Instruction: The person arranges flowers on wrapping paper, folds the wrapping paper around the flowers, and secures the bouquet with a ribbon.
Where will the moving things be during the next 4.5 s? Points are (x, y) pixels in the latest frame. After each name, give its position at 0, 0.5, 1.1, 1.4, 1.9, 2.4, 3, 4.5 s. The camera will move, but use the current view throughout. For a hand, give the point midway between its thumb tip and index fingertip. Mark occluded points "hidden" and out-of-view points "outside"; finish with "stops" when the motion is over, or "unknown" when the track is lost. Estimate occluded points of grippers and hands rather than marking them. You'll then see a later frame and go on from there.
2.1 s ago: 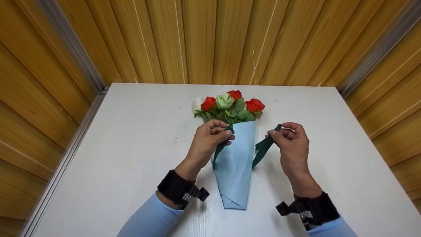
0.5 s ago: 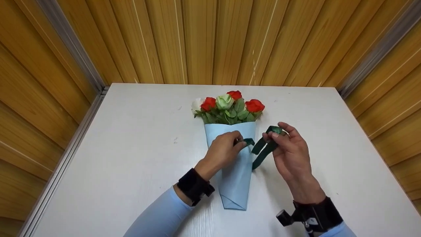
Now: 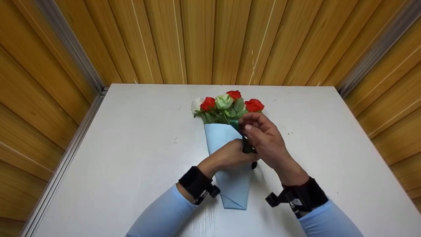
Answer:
dark green ribbon: (248, 146) (244, 149) (241, 146) (239, 144) (238, 142) (238, 144) (237, 151) (234, 145)
left hand: (260, 157) (251, 144) (243, 140) (237, 144) (235, 142) (243, 151) (245, 151) (227, 146)
right hand: (251, 124) (245, 140) (247, 148) (248, 149) (247, 150) (247, 148) (246, 150) (250, 153)

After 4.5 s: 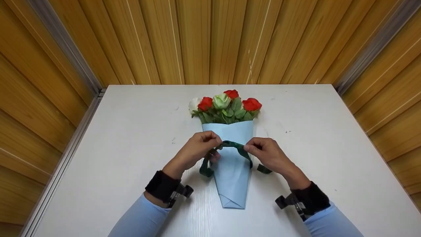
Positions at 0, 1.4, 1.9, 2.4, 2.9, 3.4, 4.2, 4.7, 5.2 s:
dark green ribbon: (232, 144) (230, 161) stops
left hand: (225, 145) (195, 165) (184, 168) (180, 168) (183, 171) (208, 169) (205, 167) (200, 165) (212, 156)
right hand: (248, 152) (269, 165) (282, 165) (288, 165) (292, 160) (260, 168) (264, 165) (268, 167) (280, 166)

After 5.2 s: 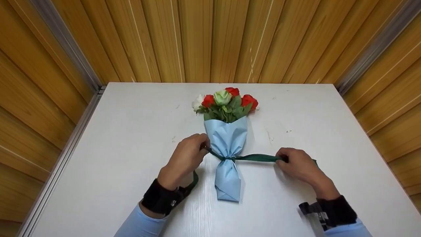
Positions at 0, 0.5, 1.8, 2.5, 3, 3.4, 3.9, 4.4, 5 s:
dark green ribbon: (229, 158) (228, 158) (227, 157) (219, 151) (227, 154) (225, 156) stops
left hand: (211, 151) (214, 146) (224, 154) (220, 150) (221, 153) (219, 152) stops
right hand: (281, 164) (282, 164) (210, 124) (220, 170) (214, 171) (210, 179) (229, 164) (204, 181) (232, 162)

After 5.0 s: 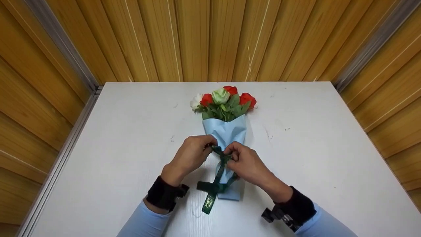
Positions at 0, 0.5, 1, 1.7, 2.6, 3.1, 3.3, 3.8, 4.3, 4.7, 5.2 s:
left hand: (218, 149) (216, 148) (218, 149) (217, 147) (227, 158) (231, 156) (230, 155) (233, 158) (230, 156) stops
right hand: (231, 161) (240, 165) (229, 167) (235, 165) (235, 156) (236, 159) (236, 159) (235, 159) (237, 157) (237, 157) (237, 153)

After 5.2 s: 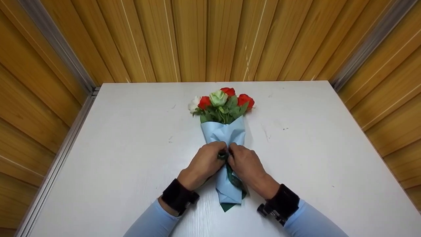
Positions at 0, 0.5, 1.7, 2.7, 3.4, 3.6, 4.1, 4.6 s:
left hand: (228, 159) (229, 157) (226, 158) (226, 158) (221, 160) (219, 162) (214, 164) (207, 165)
right hand: (235, 157) (233, 156) (239, 147) (239, 155) (246, 158) (247, 159) (252, 161) (255, 163)

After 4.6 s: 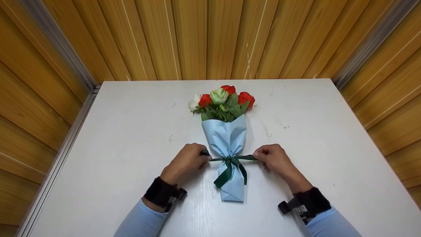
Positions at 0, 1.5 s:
left hand: (212, 162) (232, 174)
right hand: (258, 159) (242, 169)

